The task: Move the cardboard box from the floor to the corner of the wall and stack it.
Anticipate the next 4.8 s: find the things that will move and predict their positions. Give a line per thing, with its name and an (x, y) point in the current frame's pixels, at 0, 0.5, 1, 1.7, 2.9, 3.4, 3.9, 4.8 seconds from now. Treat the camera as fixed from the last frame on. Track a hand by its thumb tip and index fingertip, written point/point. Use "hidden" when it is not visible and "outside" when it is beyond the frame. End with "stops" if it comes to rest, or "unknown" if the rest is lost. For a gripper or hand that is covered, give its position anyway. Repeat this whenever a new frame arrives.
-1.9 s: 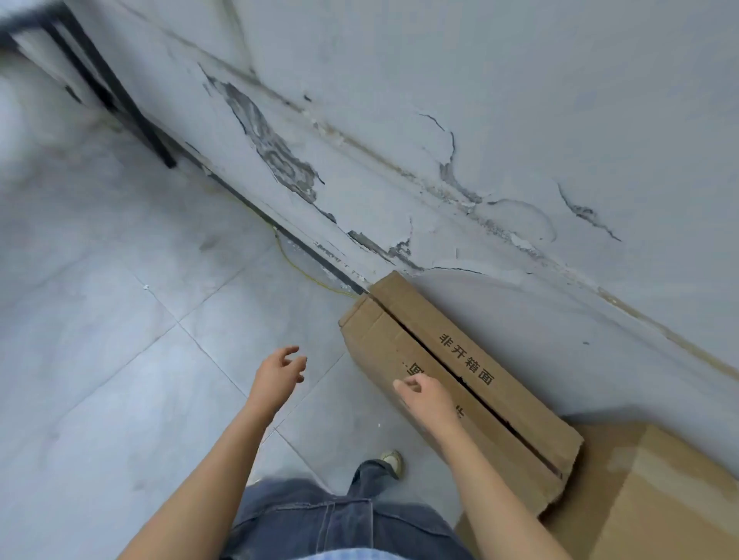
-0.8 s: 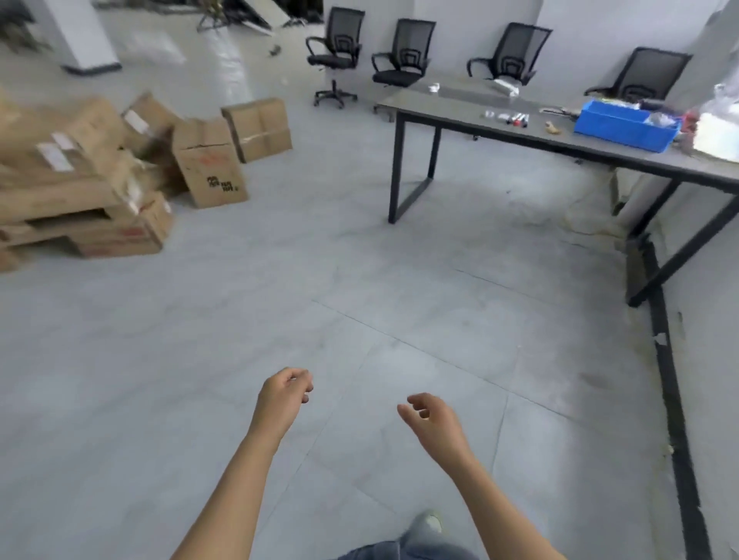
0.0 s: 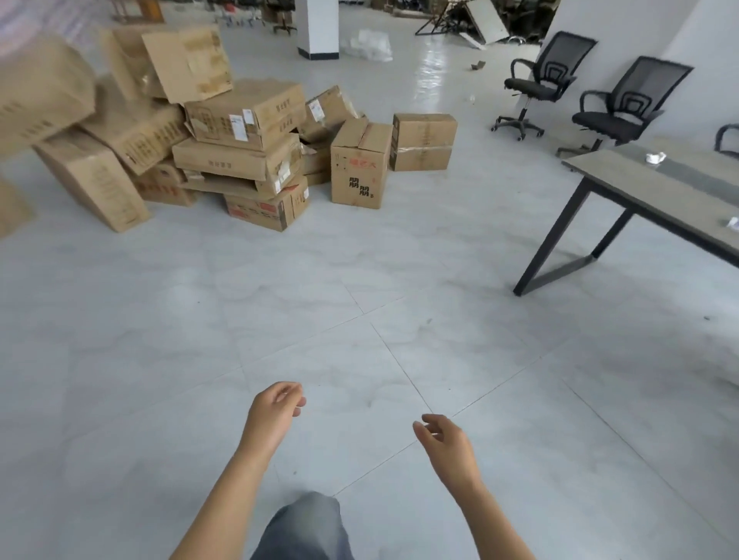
left hand: (298, 386)/(305, 391) (247, 244)/(254, 245) (264, 199)/(269, 203) (268, 146)/(272, 148) (280, 98)/(283, 100) (261, 74)/(264, 74) (253, 81)/(256, 79) (261, 100)/(253, 110)
right hand: (416, 422)/(419, 414) (336, 267)/(341, 267) (325, 213)/(327, 217) (318, 155)/(320, 160) (314, 109)/(316, 114) (301, 89)/(303, 94) (296, 85)/(297, 89) (299, 81)/(301, 85)

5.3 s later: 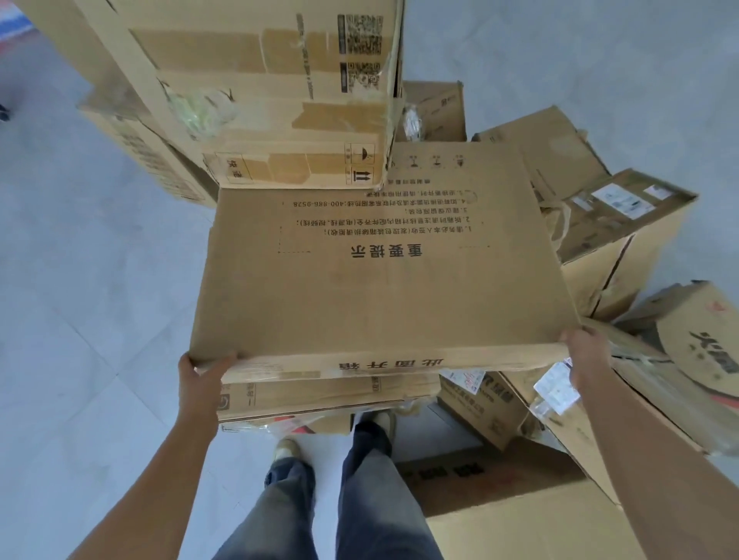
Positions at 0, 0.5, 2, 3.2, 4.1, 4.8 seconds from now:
taped flat cardboard box: (387, 263) (364, 330) (341, 316) (164, 351) hidden hidden
left hand: (233, 356)/(211, 353) (25, 244)/(16, 229) (28, 251)/outside outside unknown
right hand: (564, 339)/(566, 328) (653, 304)/(655, 299) (536, 326)/(565, 347) (315, 137)/(396, 158) unknown

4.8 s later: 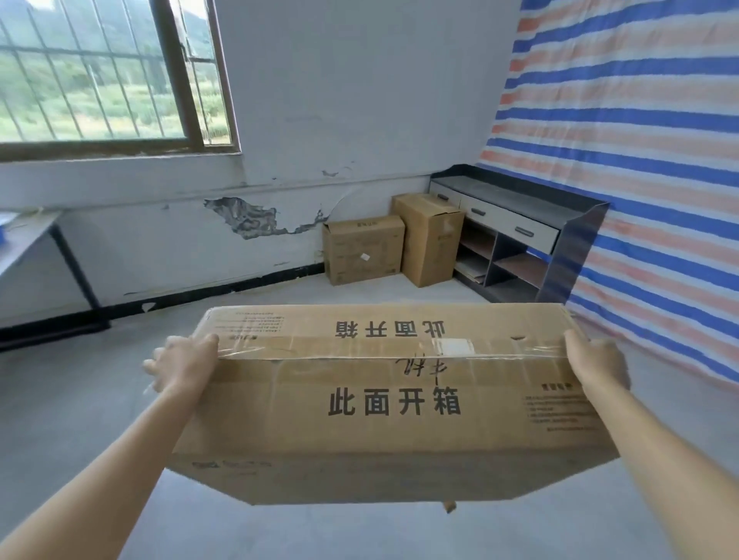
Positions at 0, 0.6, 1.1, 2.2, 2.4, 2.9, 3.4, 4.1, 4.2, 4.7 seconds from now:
taped flat cardboard box: (393, 398) (376, 309) (409, 278) (395, 225) (396, 221) (399, 214) (383, 216) (375, 230) stops
left hand: (203, 340)/(178, 351) (258, 293)/(247, 309) (325, 251)/(319, 265) (339, 223)/(335, 232) (342, 220)/(335, 228) (354, 215)/(346, 221) (341, 220)/(333, 226) (344, 230)/(336, 239) stops
right hand: (574, 328)/(577, 357) (489, 266)/(489, 283) (496, 251)/(498, 263) (438, 211)/(450, 215) (435, 211)/(449, 214) (429, 207)/(437, 211) (411, 208)/(422, 210) (406, 225)/(416, 226) (405, 225)/(413, 226) (401, 226)/(408, 227)

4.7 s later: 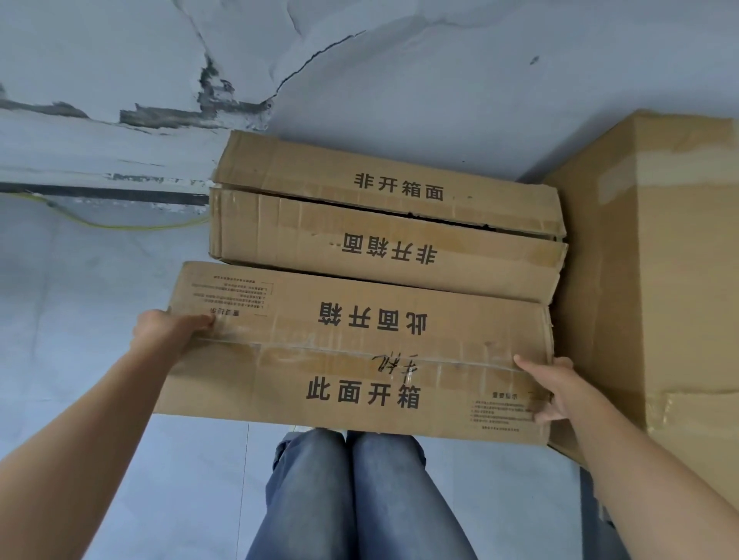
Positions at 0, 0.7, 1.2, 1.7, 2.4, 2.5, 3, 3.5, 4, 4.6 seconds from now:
taped flat cardboard box: (360, 351) (373, 322) (379, 338) (383, 344) (385, 352) (385, 352) (385, 352) (385, 352) hidden hidden
left hand: (217, 316)/(186, 326) (235, 294)/(212, 301) (243, 309)/(223, 309) (247, 320)/(210, 317) (270, 483)/(272, 451) (324, 528)/(330, 501) outside outside unknown
right hand: (508, 362)/(540, 361) (510, 328)/(543, 331) (539, 352)/(542, 344) (472, 368)/(526, 345) (472, 535)/(493, 490) outside/(493, 535) outside unknown

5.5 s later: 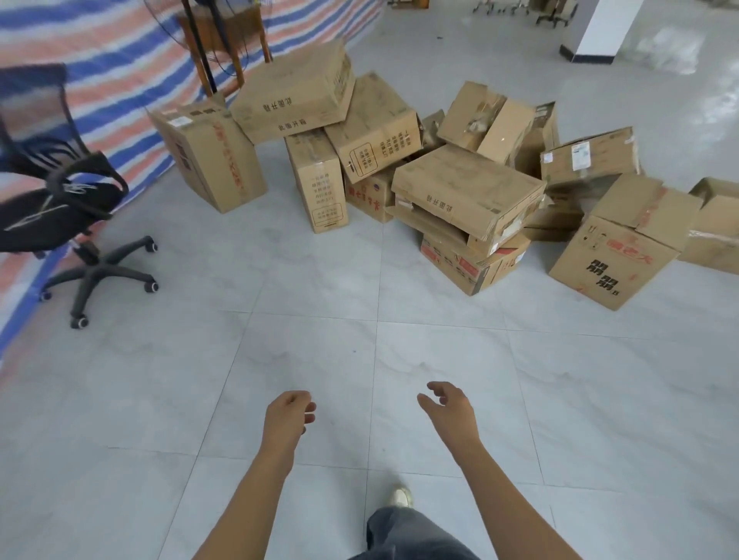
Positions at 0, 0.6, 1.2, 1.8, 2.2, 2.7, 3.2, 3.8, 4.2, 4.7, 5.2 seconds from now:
flat cardboard box with open flaps: (465, 199) (465, 199) (465, 199) (465, 199) (465, 199) (465, 199) (456, 203) (458, 195) (459, 173) (459, 166) (464, 155)
left hand: (307, 396)/(313, 396) (341, 271)/(344, 276) (383, 200)/(385, 199) (396, 165)/(400, 163) (384, 149)/(386, 148) (385, 200)/(393, 194) (407, 227)/(412, 227) (408, 213)/(416, 213) (409, 175)/(419, 174) (410, 166)/(421, 164) (437, 145)/(444, 148)
right hand: (421, 394)/(426, 382) (419, 278)/(422, 275) (436, 211)/(442, 213) (449, 171)/(452, 173) (434, 166)/(438, 170) (440, 203)/(446, 210) (453, 229)/(453, 208) (457, 223)/(459, 202) (464, 189)/(476, 171) (474, 178)/(482, 164) (499, 149)/(498, 143)

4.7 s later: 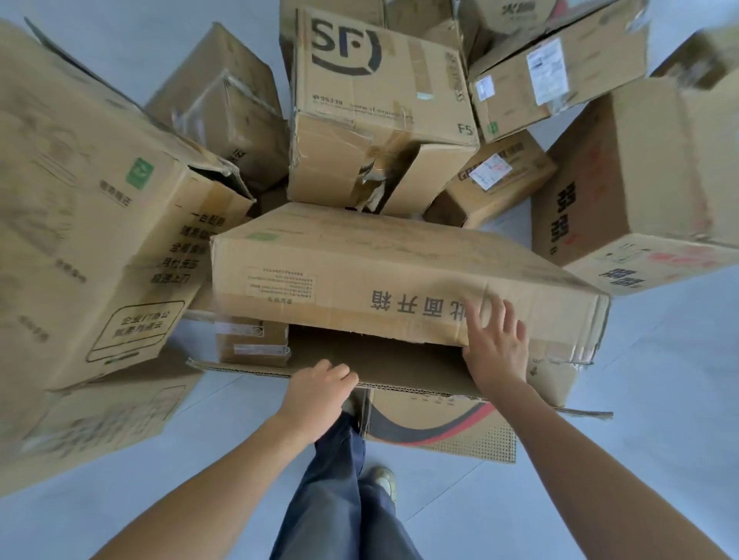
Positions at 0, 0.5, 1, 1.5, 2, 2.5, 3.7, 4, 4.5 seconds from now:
flat cardboard box with open flaps: (404, 306) (406, 277) (485, 283) (724, 542) outside hidden hidden hidden hidden
left hand: (307, 430)/(335, 412) (345, 340)/(367, 329) (441, 281)/(467, 267) outside unknown
right hand: (476, 359)/(470, 303) (525, 286)/(516, 269) (672, 268)/(669, 250) outside unknown

